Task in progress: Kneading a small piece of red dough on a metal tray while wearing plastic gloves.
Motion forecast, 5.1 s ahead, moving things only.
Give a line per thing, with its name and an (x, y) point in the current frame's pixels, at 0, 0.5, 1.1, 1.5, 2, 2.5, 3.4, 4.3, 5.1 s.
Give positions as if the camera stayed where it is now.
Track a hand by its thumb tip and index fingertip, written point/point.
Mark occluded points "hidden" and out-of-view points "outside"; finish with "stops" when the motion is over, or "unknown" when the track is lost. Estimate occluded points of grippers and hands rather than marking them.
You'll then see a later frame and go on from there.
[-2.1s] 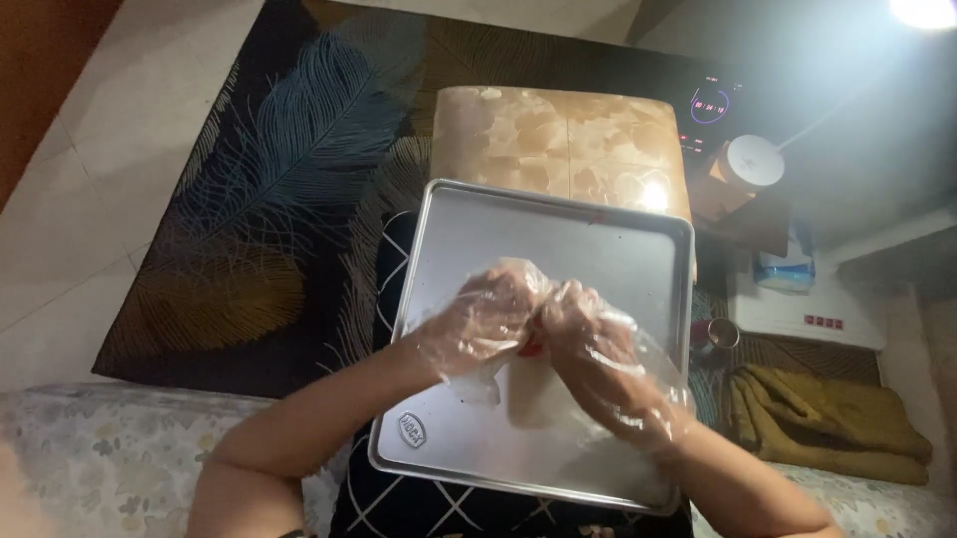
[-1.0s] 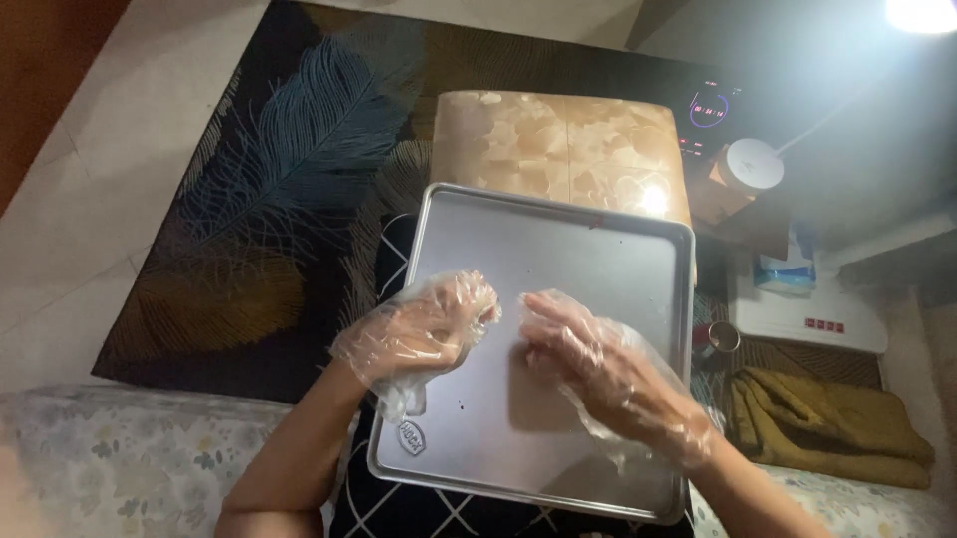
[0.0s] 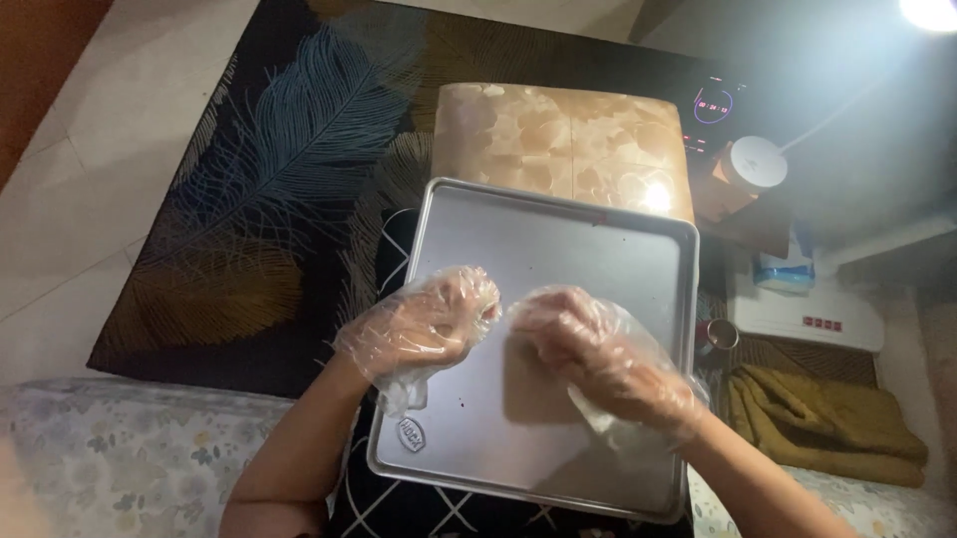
red dough: (541, 341) (538, 340) (535, 339) (544, 334) (577, 356) (548, 347) (561, 343) (530, 402) (535, 350)
left hand: (457, 282)/(474, 287) (457, 281)/(494, 299) (477, 309)/(488, 308) (488, 331)/(482, 329) (551, 350)/(554, 351) (451, 329)/(488, 311) (515, 348)/(514, 351) (462, 334)/(478, 332) (466, 338)/(492, 308)
right hand: (554, 358)/(515, 325) (551, 357)/(525, 306) (561, 346)/(526, 319) (552, 344)/(540, 318) (584, 319)/(578, 363) (555, 364)/(533, 336) (557, 350)/(551, 349) (518, 411)/(513, 392) (545, 361)/(513, 315)

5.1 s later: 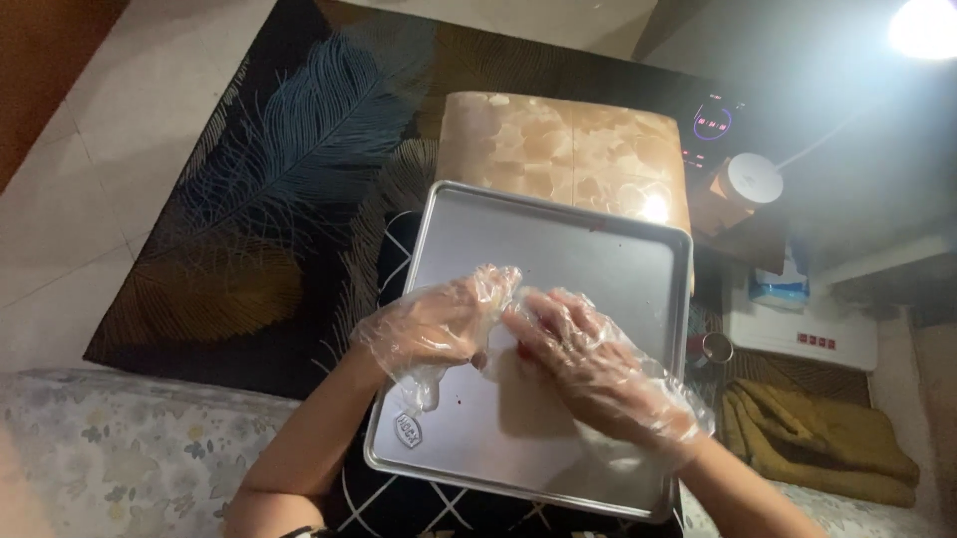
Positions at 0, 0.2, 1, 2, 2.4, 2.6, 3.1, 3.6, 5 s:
red dough: (532, 351) (552, 345) (530, 345) (536, 326) stops
left hand: (465, 338)/(491, 310) (477, 353)/(486, 319) (489, 347)/(488, 323) (510, 336)/(536, 325) (494, 334)/(520, 346) (504, 336)/(527, 340) (511, 361)/(515, 338) (537, 357)/(534, 318) (528, 352)/(535, 322)
right hand: (542, 362)/(512, 315) (547, 365)/(529, 304) (545, 369)/(525, 316) (541, 336)/(535, 328) (548, 337)/(531, 324) stops

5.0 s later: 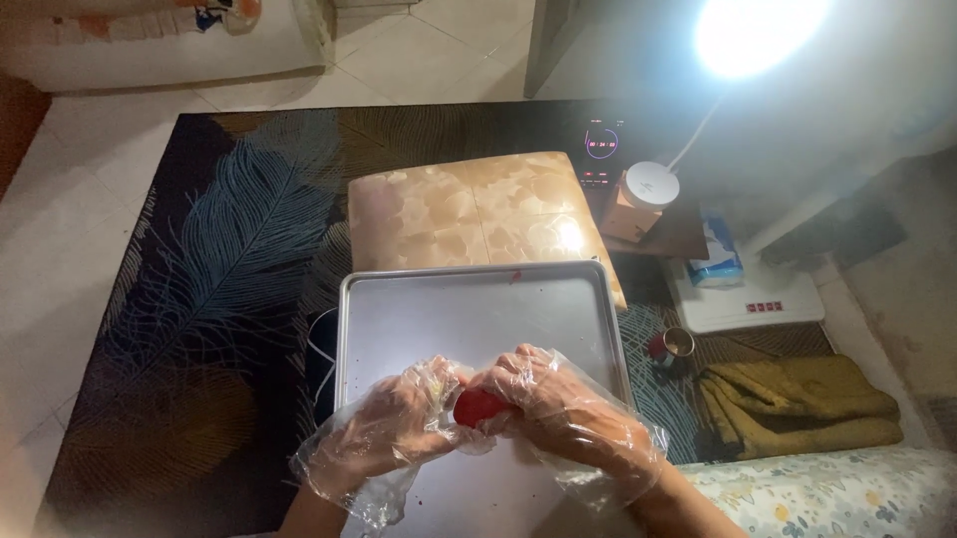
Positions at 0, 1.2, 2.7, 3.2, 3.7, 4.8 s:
red dough: (480, 407) (479, 405) (482, 408) hidden hidden (465, 436)
left hand: (473, 435)/(476, 398) (473, 432)/(478, 398) (431, 419)/(451, 350) (504, 466)/(533, 426) (521, 419)/(501, 425) (433, 479)/(419, 377)
right hand: (497, 409)/(476, 393) (511, 410)/(478, 397) (466, 430)/(459, 393) (836, 335)/(815, 311) unknown

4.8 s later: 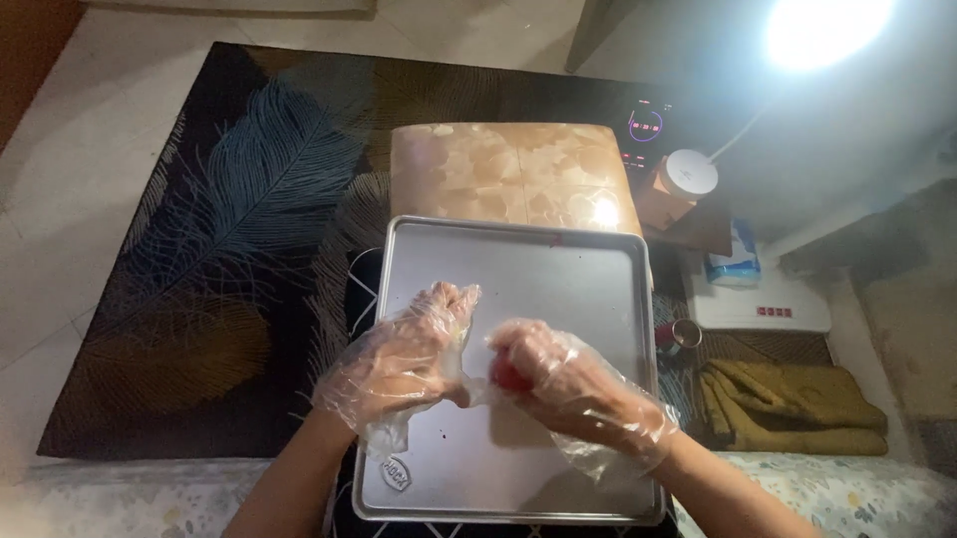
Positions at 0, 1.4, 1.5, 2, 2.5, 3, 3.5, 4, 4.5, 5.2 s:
red dough: (510, 371) (509, 350) (508, 352) (508, 364) (507, 374) (517, 367) (527, 361) (532, 354) (507, 360) (496, 349)
left hand: (476, 405)/(463, 316) (466, 365)/(466, 319) (460, 364)/(454, 295) (500, 401)/(469, 299) (499, 398)/(476, 300) (508, 387)/(474, 279) (516, 410)/(527, 305) (507, 390)/(528, 335) (489, 416)/(515, 389) (514, 364)/(484, 365)
right hand: (504, 380)/(504, 367) (480, 384)/(477, 329) (468, 394)/(470, 365) (527, 370)/(503, 337) (499, 403)/(491, 363) (520, 380)/(500, 325) (531, 383)/(528, 357) (549, 375)/(532, 326) (554, 376)/(525, 353) (486, 377)/(505, 354)

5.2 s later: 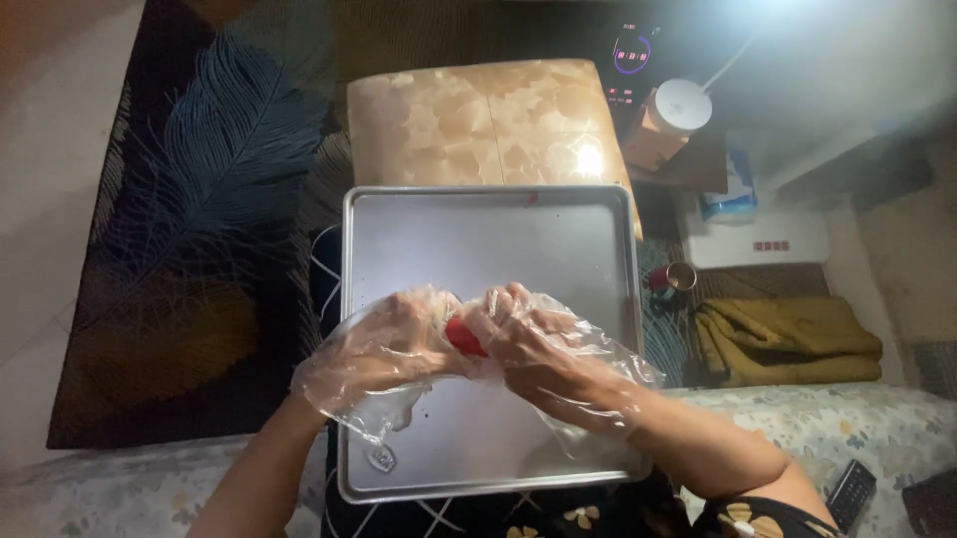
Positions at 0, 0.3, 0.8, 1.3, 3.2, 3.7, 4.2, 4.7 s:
red dough: (467, 335) (479, 343) (476, 372) hidden (494, 343) (509, 339) (522, 336) (505, 331)
left hand: (482, 355)/(451, 356) (447, 334)/(448, 325) (425, 337)/(411, 307) (436, 344)/(404, 305) (449, 347)/(411, 319) (420, 380)/(406, 328) (462, 351)/(449, 334) (453, 340)/(443, 311)
right hand: (460, 361)/(480, 335) (485, 362)/(484, 357) (466, 401)/(473, 389) (489, 371)/(460, 331) (494, 366)/(468, 312) (513, 324)/(474, 310) (542, 309)/(526, 291) (503, 357)/(497, 328)

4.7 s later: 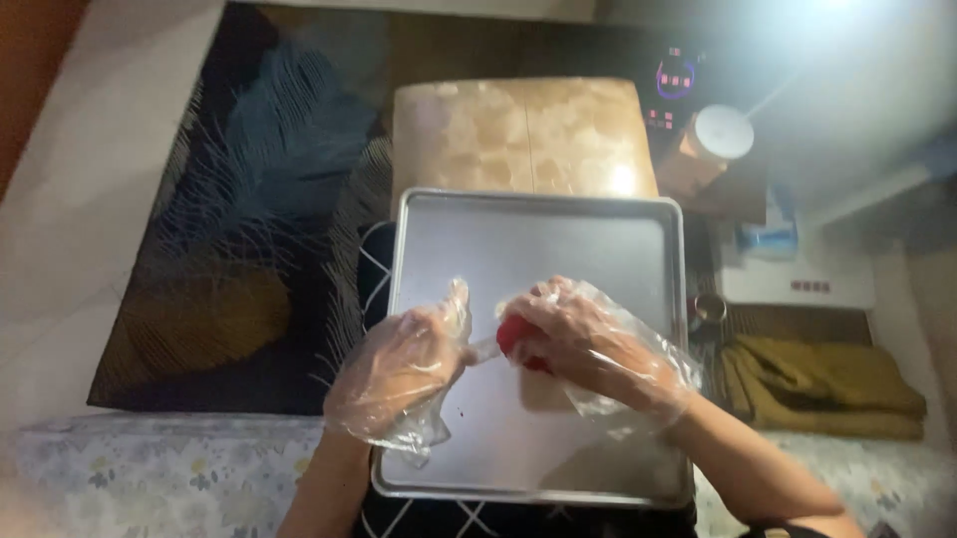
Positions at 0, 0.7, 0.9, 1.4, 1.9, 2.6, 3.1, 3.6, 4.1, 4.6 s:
red dough: (520, 339) (521, 331) (529, 331) (505, 341) (527, 345) (526, 331) (525, 329) (512, 317) (511, 333) (507, 342)
left hand: (470, 342)/(463, 314) (470, 340)/(441, 347) (477, 337)/(443, 346) (472, 339)/(431, 344) (462, 325)/(439, 341) (455, 327)/(425, 343) (441, 328)/(423, 348) (435, 340)/(437, 322) (459, 331)/(440, 351) (444, 334)/(433, 326)
right hand: (516, 364)/(513, 336) (520, 339)/(510, 319) (546, 336)/(539, 307) (577, 392)/(531, 303) (517, 341)/(514, 324) (527, 357)/(508, 301) (500, 346)/(510, 318) (568, 347)/(501, 321) (516, 363)/(524, 346) (492, 332)/(499, 366)

